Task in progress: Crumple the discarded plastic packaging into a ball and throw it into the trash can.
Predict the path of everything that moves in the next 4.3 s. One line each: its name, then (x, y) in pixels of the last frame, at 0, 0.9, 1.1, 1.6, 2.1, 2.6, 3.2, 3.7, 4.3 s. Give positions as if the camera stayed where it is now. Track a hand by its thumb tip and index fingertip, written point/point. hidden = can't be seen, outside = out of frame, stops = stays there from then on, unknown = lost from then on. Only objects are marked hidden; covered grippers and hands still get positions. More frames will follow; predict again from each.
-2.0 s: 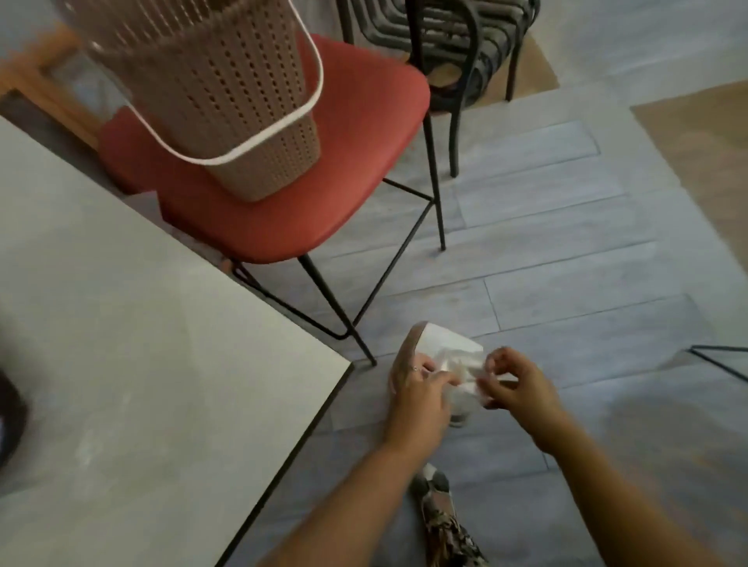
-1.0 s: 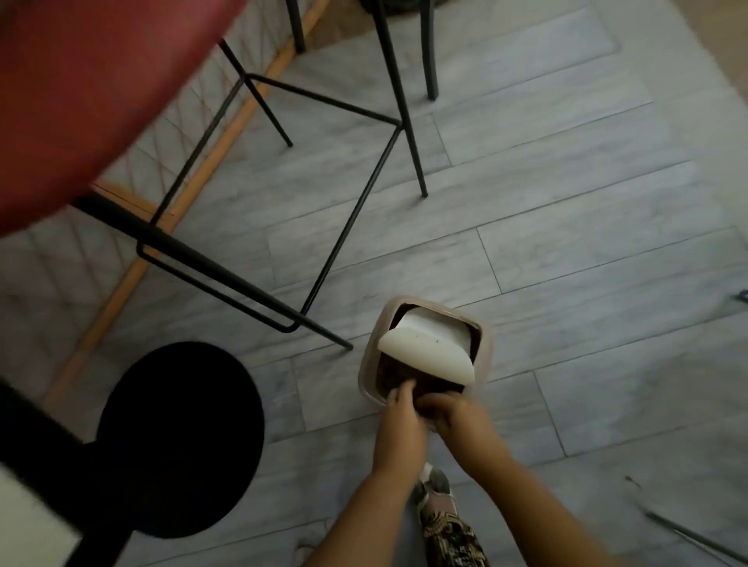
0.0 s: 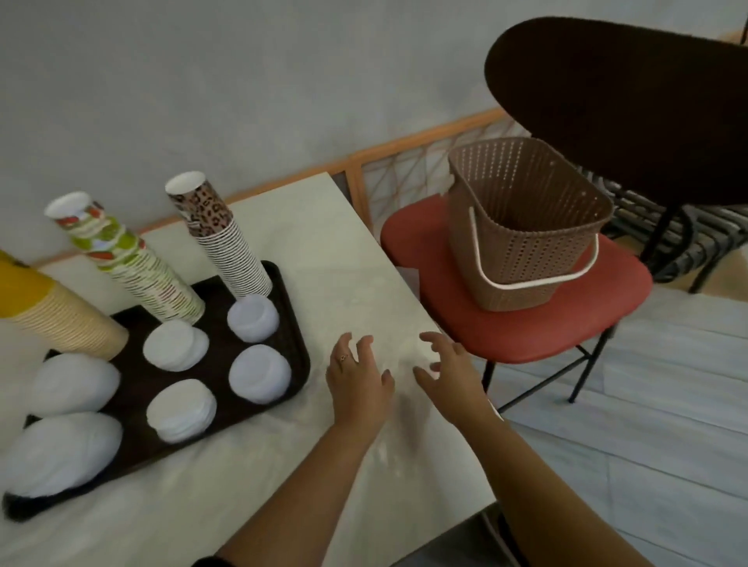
clear plastic bag: (362, 306) (378, 343) (370, 327) (393, 317) (334, 299) (286, 317) (211, 325) (213, 336) (295, 308)
left hand: (385, 361)/(367, 328) (357, 367)/(359, 370) (354, 370)/(353, 375) (287, 325)/(307, 340) (187, 265)/(175, 233) (76, 220)/(80, 181) outside (77, 262)/(76, 268) (231, 333)/(171, 249)
right hand: (414, 367)/(417, 333) (361, 354)/(403, 334) (352, 367)/(371, 336) (382, 309)/(349, 313) (410, 215)/(378, 155) (301, 337)/(325, 207) (235, 431)/(248, 397) (175, 327)/(161, 337) (191, 292)/(133, 267)

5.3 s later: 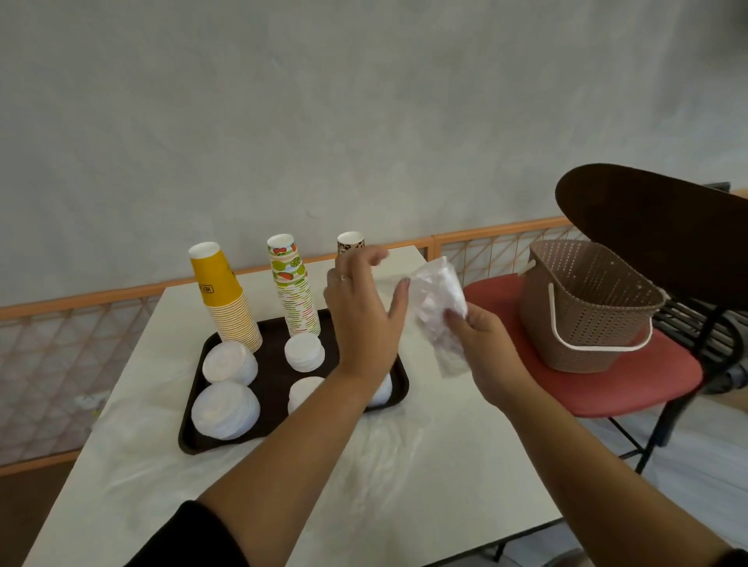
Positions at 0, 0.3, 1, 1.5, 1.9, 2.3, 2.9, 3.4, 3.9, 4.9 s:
clear plastic bag: (439, 310) (457, 306) (582, 398) outside outside outside hidden hidden hidden hidden
clear plastic bag: (374, 456) (374, 456) (374, 456) (374, 456) (374, 456) (374, 456) (374, 456) (374, 456) (374, 456) (262, 411)
left hand: (405, 276)/(389, 257) (469, 317)/(458, 287) (567, 384)/(568, 365) (664, 562)/(671, 555) outside outside outside (651, 513)/(650, 469) (424, 462)/(395, 414) (278, 357)/(305, 360)
right hand: (446, 309)/(426, 318) (457, 320)/(438, 319) (594, 385)/(582, 362) outside outside outside outside (654, 513)/(638, 487) (436, 452)/(430, 424) (348, 360)/(345, 363)

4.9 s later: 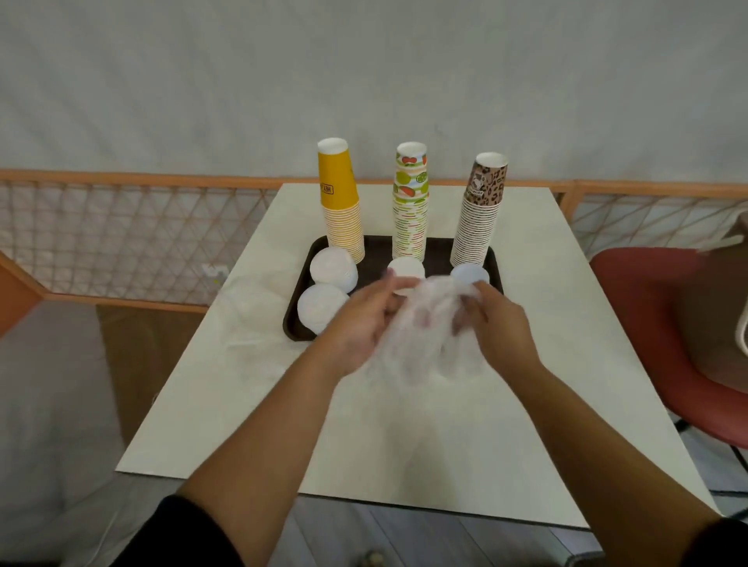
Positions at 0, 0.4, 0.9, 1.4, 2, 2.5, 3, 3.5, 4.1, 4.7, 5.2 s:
clear plastic bag: (423, 330) (435, 289) (443, 317) (448, 327) (395, 323) (365, 325) (393, 285) (445, 278) (646, 380) outside outside
left hand: (397, 273)/(424, 284) (408, 311)/(408, 321) (421, 295)/(411, 270) (436, 287)/(422, 281) (430, 264)/(402, 264) (371, 250)/(358, 259) (380, 280)/(366, 258) (450, 285)/(454, 259) (705, 380)/outside outside outside
right hand: (466, 297)/(460, 299) (465, 305)/(457, 312) (510, 301)/(493, 268) (518, 322)/(525, 324) (422, 371)/(448, 384) (348, 336)/(341, 345) (380, 268)/(368, 260) (442, 299)/(440, 269) outside outside outside

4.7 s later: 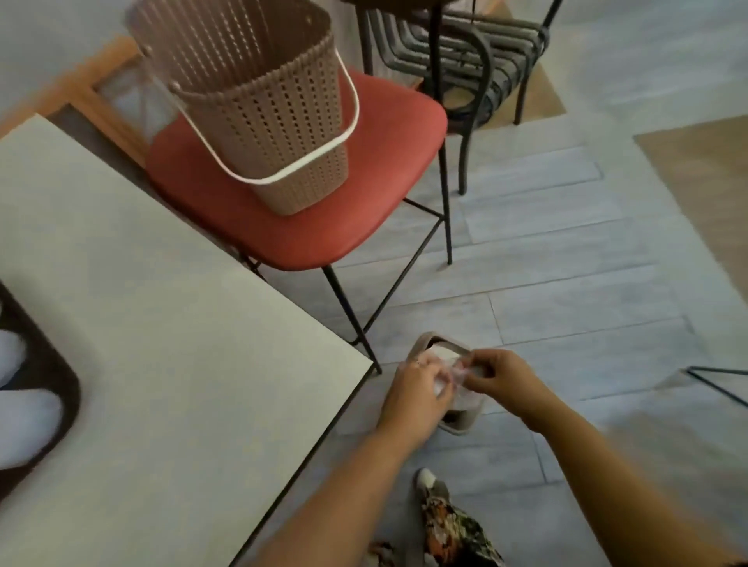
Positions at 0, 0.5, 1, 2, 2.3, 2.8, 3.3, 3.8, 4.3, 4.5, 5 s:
clear plastic bag: (458, 376) (439, 390) hidden hidden hidden hidden hidden hidden hidden hidden hidden
left hand: (454, 378)/(451, 372) (434, 415)/(430, 390) (433, 418)/(429, 389) (63, 534)/(1, 493) outside outside outside unknown
right hand: (459, 383)/(453, 376) (431, 405)/(437, 386) (442, 408)/(430, 392) (108, 479)/(60, 482) outside outside outside unknown

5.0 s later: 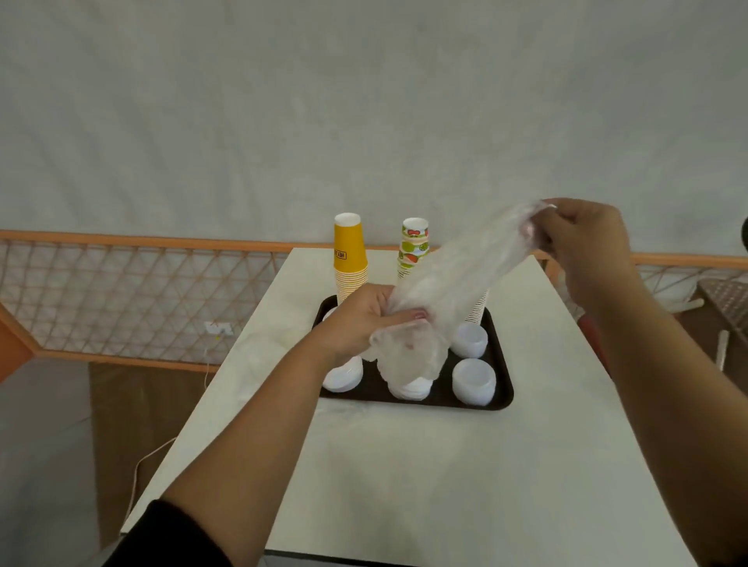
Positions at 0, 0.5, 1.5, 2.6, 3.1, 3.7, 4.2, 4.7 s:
clear plastic bag: (450, 292) (426, 268) (497, 275) outside outside outside hidden hidden
left hand: (423, 310)/(429, 310) (431, 228)/(435, 231) (451, 272)/(443, 249) (698, 366)/(733, 357) outside outside outside outside
right hand: (536, 215)/(519, 206) (431, 312)/(421, 306) (514, 262)/(495, 254) (733, 410)/(738, 390) outside outside outside outside

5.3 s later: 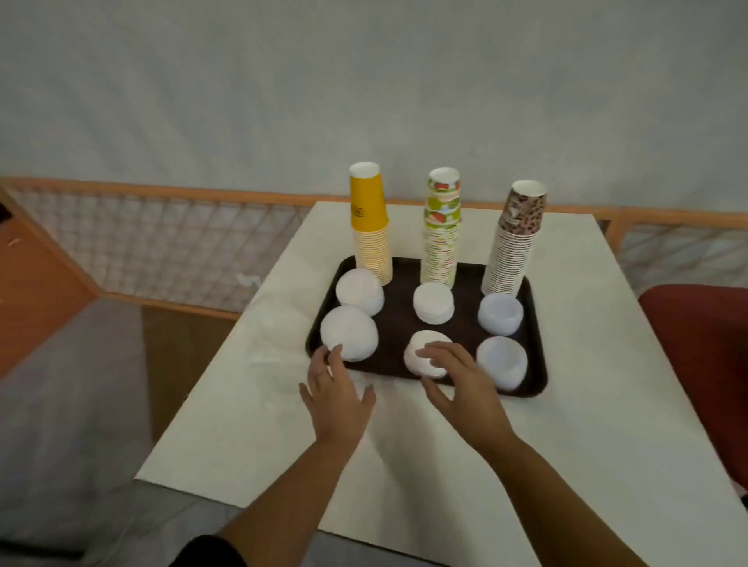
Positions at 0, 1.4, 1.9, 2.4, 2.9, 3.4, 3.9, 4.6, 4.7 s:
clear plastic bag: (278, 333) (294, 288) (412, 324) (428, 287) (400, 270) (411, 259) (457, 253) (471, 189) (481, 187)
left hand: (372, 381)/(338, 343) (230, 194)/(233, 211) (312, 248)/(319, 224) (338, 228)/(342, 201) (320, 171)/(307, 167) (435, 153)/(420, 157) (447, 222)/(459, 175) (439, 205)/(453, 171) (435, 195)/(458, 165)
right hand: (421, 383)/(415, 355) (307, 257)/(332, 230) unknown

